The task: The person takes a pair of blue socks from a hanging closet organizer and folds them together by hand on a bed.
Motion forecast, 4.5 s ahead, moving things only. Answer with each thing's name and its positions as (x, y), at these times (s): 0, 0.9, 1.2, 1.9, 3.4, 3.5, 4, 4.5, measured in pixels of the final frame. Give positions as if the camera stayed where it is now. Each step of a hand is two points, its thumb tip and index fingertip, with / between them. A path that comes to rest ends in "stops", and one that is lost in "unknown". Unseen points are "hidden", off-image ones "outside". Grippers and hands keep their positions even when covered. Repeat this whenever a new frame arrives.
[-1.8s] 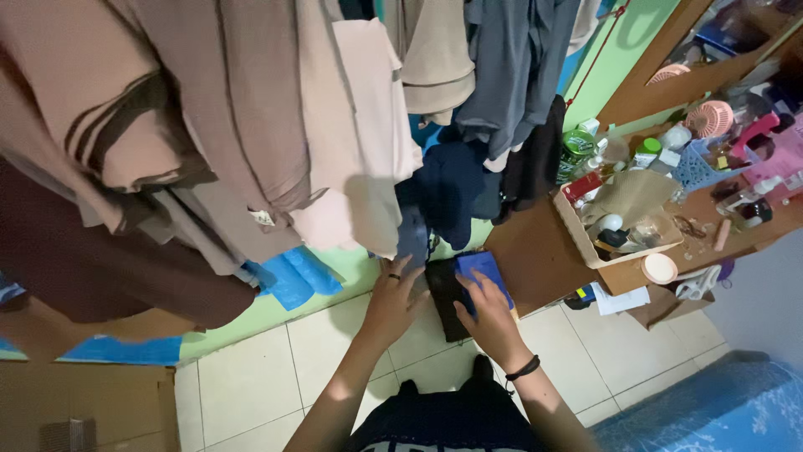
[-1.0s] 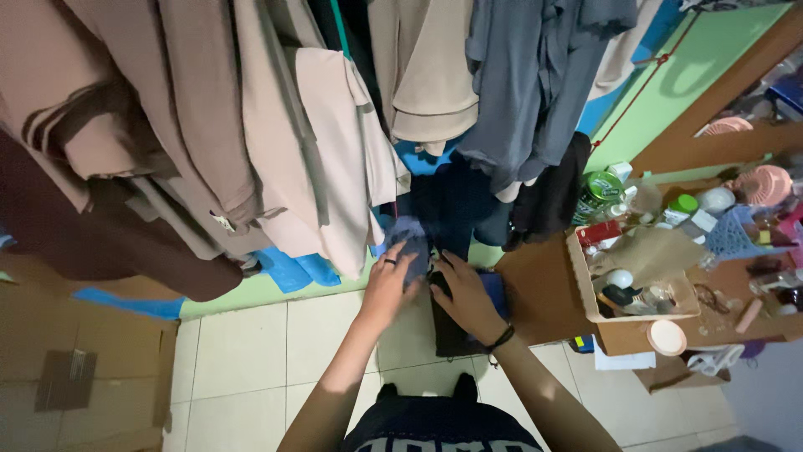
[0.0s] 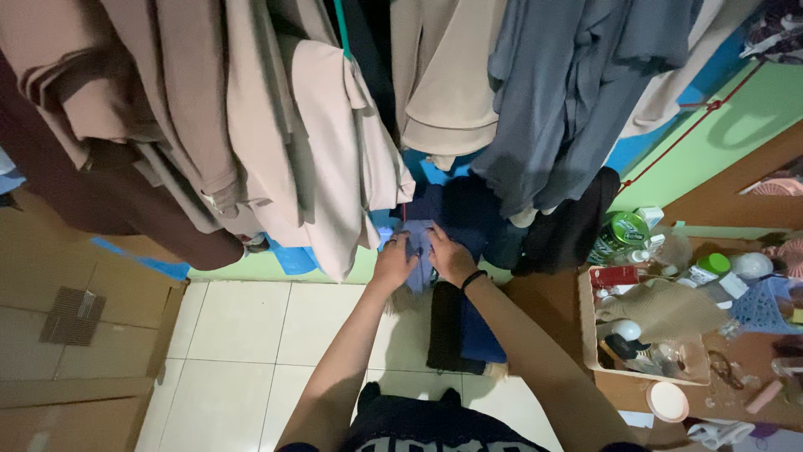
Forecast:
blue-gray cloth: (418, 251) (424, 246) (422, 254) (429, 243) (361, 319) (353, 330) (311, 354) (280, 372)
left hand: (416, 259)/(407, 233) (429, 227)/(423, 233) (417, 224)/(419, 226) (419, 227)/(427, 219) (331, 335)/(332, 314) (316, 341)/(315, 325) (247, 380)/(250, 361) (216, 402)/(208, 395)
right hand: (430, 251)/(428, 228) (448, 242)/(436, 214) (451, 244)/(440, 216) (448, 253)/(444, 227) (433, 266)/(429, 233) (428, 270)/(427, 237) (403, 299)/(406, 267) (339, 348)/(338, 320)

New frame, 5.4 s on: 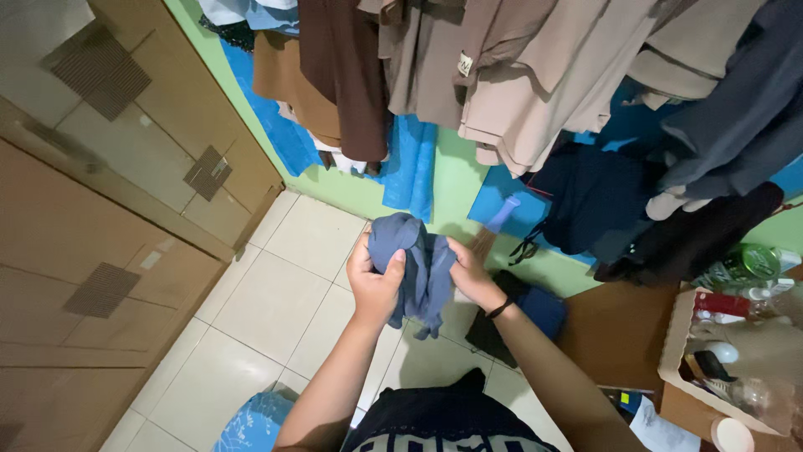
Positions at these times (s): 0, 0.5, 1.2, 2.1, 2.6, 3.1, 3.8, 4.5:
blue-gray cloth: (415, 270) (405, 287) (394, 309) (389, 328) (401, 341) (423, 348) (434, 347) (422, 334)
left hand: (401, 250)/(394, 239) (388, 253)/(375, 249) (393, 286)/(390, 275) (391, 322)/(374, 316) (384, 329)/(389, 310) (403, 336)/(402, 312) (416, 330)/(419, 320) (364, 322)/(370, 306)
right hand: (445, 258)/(430, 242) (426, 281)/(422, 271) (413, 295)/(403, 273) (417, 292)/(415, 294) (411, 317)/(411, 318) (428, 312)/(430, 311) (431, 326)/(439, 328) (466, 308)/(469, 305)

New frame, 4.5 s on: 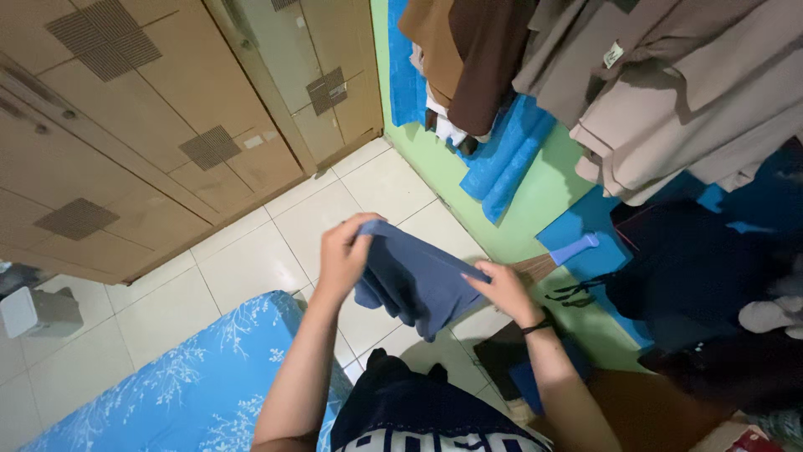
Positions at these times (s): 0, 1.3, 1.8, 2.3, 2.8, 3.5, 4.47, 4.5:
blue-gray cloth: (415, 276) (370, 267) (367, 280) (378, 295) (367, 296) (375, 271) (385, 298) (385, 299)
left hand: (368, 233)/(380, 222) (265, 225)/(269, 221) (327, 245)/(337, 227) (381, 279)/(379, 283) (374, 273)/(371, 276) (331, 246)/(332, 250) (373, 281)/(379, 259) (375, 284)/(381, 264)
right hand: (468, 280)/(472, 281) (472, 257)/(478, 271) (418, 257)/(418, 254) (383, 279)/(384, 273) (392, 272)/(391, 260) (442, 271)/(441, 267) (387, 269)/(385, 263) (385, 270)/(383, 263)

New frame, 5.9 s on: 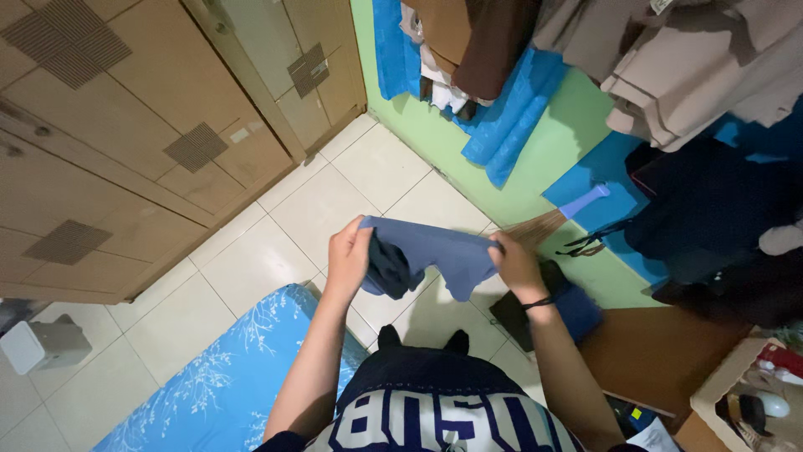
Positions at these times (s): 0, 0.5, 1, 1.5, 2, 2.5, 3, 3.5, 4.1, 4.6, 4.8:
blue-gray cloth: (424, 250) (421, 247) (407, 255) (403, 272) (379, 264) (352, 238) (328, 244) (295, 246) (292, 235) (309, 276) (311, 280)
left hand: (368, 225)/(373, 236) (346, 226)/(356, 233) (363, 233)/(367, 234) (394, 250)/(396, 245) (349, 243)/(353, 247) (268, 251)/(277, 252) (238, 243)/(242, 259) (206, 234)/(219, 258) (223, 232)/(229, 251) (305, 261)/(304, 254) (300, 255)/(300, 260)
right hand: (491, 250)/(493, 238) (499, 230)/(495, 228) (441, 230)/(440, 220) (397, 244)/(392, 236) (403, 237)/(398, 225) (426, 209)/(425, 200) (392, 204)/(400, 204) (375, 208)/(377, 195) (354, 197)/(346, 198) (304, 251)/(306, 241) (311, 247)/(306, 235)

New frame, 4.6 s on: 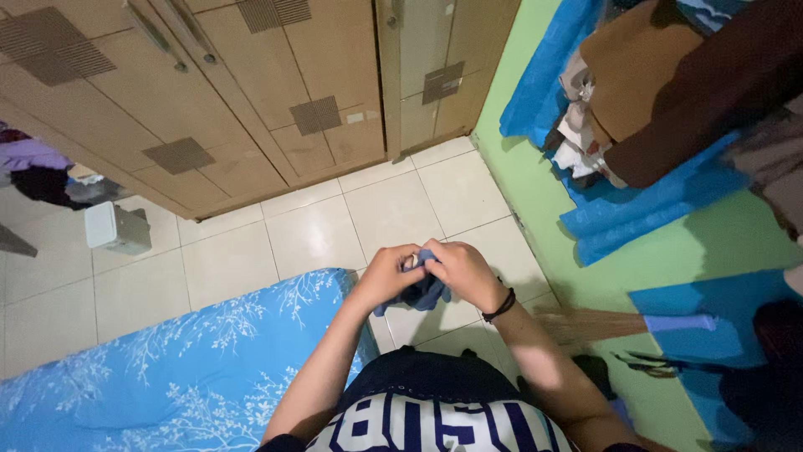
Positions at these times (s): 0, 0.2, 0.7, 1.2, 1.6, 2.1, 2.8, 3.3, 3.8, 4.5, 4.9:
blue-gray cloth: (422, 286) (422, 291) (427, 263) (445, 244) (452, 272) (445, 296) (470, 294) (492, 297) (490, 292) (453, 295) (448, 294)
left hand: (423, 272)/(422, 263) (420, 263)/(416, 267) (411, 242)/(401, 258) (401, 235)/(396, 251) (405, 235)/(404, 233) (449, 239)/(447, 233) (459, 259)/(456, 246) (442, 275)/(445, 264) (404, 289)/(403, 283) (354, 304)/(355, 297) (337, 302)/(342, 299)
right hand: (426, 262)/(430, 253) (433, 260)/(434, 248) (494, 223)/(492, 214) (491, 206)/(488, 209) (485, 210)/(481, 216) (439, 265)/(439, 250) (473, 262)/(485, 264) (507, 268)/(524, 271) (529, 253)/(542, 262) (514, 248)/(529, 261) (506, 244)/(519, 256)

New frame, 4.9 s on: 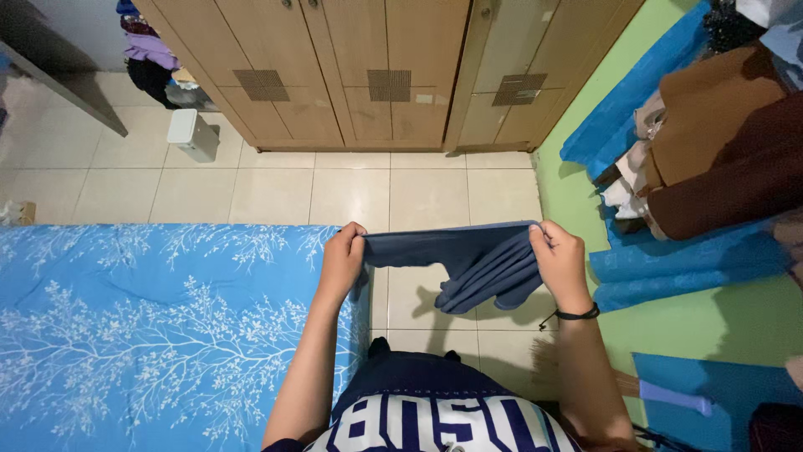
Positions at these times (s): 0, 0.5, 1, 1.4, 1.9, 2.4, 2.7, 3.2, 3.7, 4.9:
blue-gray cloth: (462, 259) (453, 260) (443, 268) (438, 282) (432, 296) (441, 292) (439, 288) (438, 270) (453, 259) (436, 286)
left hand: (358, 237)/(362, 236) (376, 233)/(373, 236) (387, 223)/(384, 224) (408, 236)/(406, 236) (439, 254)/(438, 249) (444, 258)/(442, 253) (436, 261)/(439, 252) (397, 247)/(400, 237) (361, 230)/(367, 221) (377, 219)/(377, 224)
right hand: (532, 226)/(541, 242) (526, 231)/(527, 238) (520, 237)/(520, 237) (490, 241)/(492, 235) (440, 265)/(436, 239) (446, 261)/(453, 264) (448, 260)/(453, 265) (468, 246)/(472, 250) (491, 237)/(496, 242) (487, 236)/(491, 238)

